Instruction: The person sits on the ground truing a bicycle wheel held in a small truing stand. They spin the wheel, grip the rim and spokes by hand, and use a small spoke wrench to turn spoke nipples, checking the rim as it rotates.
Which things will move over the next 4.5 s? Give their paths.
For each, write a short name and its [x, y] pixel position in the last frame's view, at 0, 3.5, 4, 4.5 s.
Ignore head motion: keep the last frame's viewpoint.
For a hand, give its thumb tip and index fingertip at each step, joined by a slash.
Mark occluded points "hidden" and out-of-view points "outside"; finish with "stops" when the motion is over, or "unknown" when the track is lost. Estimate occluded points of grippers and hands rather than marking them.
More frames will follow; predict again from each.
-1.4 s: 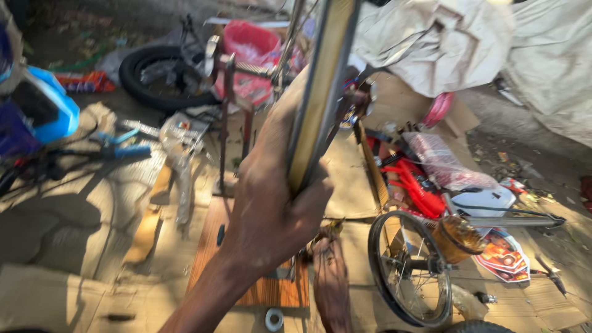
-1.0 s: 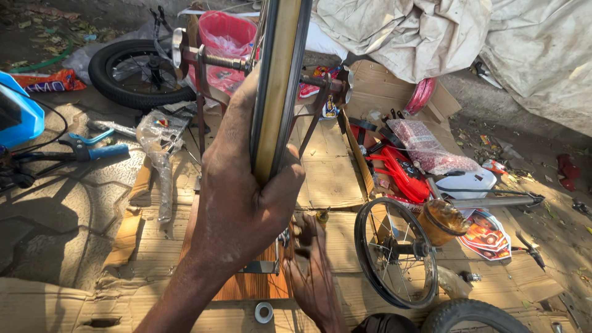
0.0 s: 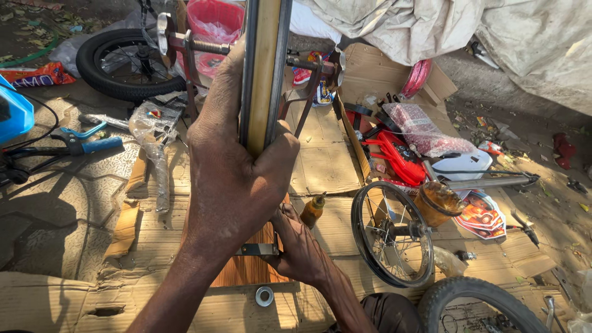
bicycle wheel with yellow rim tape: [265, 74] [283, 61] [263, 133] [269, 129]
left hand: [275, 137]/[255, 34] [250, 223]/[243, 211] [244, 228]/[235, 219] [245, 232]/[239, 221]
right hand: [259, 254]/[260, 203] [269, 250]/[275, 240] [307, 224]/[298, 217] [318, 207]/[301, 212]

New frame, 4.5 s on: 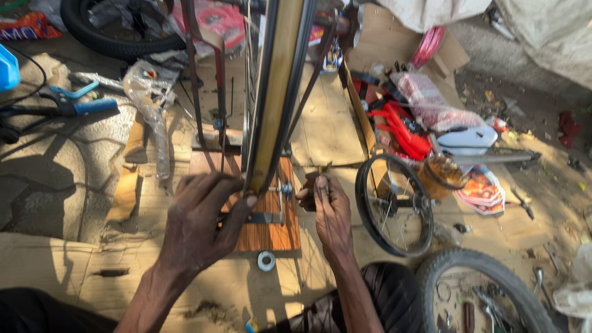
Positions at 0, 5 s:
bicycle wheel with yellow rim tape: [276, 93] [253, 98]
left hand: [250, 199]/[244, 189] outside
right hand: [323, 177]/[305, 182] [311, 182]/[296, 190]

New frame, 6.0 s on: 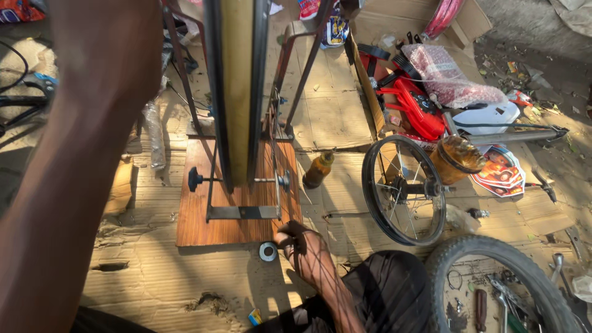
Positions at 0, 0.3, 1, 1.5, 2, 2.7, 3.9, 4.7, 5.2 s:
bicycle wheel with yellow rim tape: [238, 88] [224, 96] [223, 113] [257, 110] [248, 102] [248, 102] [248, 102] [226, 97] [224, 97]
left hand: outside/[159, 1] [148, 105]/[187, 105] [226, 194]/[214, 175] [196, 165]/[212, 165] [178, 160]/[185, 173] [182, 171]/[186, 177] [196, 190]/[190, 177] [232, 196]/[220, 186] [234, 194]/[221, 186]
right hand: [284, 239]/[282, 233] [281, 260]/[270, 238] [263, 273]/[271, 262] [267, 265]/[274, 250] [270, 253]/[276, 242] [264, 242]/[275, 237] [286, 226]/[282, 227] [282, 227]/[282, 228] [280, 227]/[282, 228]

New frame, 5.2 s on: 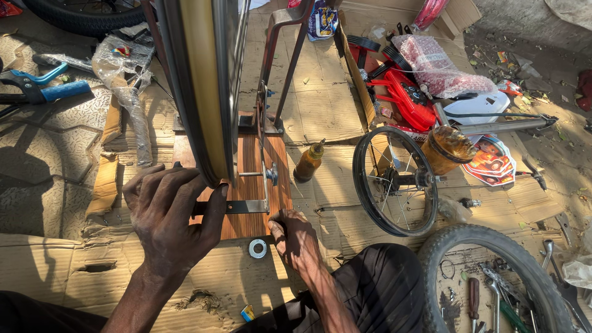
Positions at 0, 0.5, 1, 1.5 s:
bicycle wheel with yellow rim tape: [205, 88] [205, 91] [217, 46] outside
left hand: [222, 190]/[208, 181] [223, 189]/[211, 179] [223, 192]/[213, 184] [146, 104]/[130, 85]
right hand: [273, 222]/[274, 224] [272, 223]/[273, 224] [281, 210]/[273, 213] [315, 147]/[308, 150]

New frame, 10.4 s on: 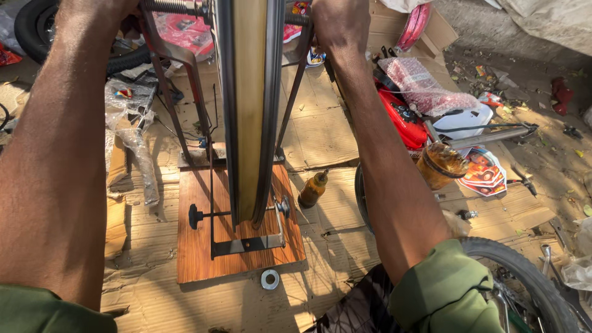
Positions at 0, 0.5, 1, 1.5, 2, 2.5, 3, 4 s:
bicycle wheel with yellow rim tape: [250, 106] [250, 106] [250, 106] [250, 106] [250, 106] [250, 106] [250, 106] [188, 159]

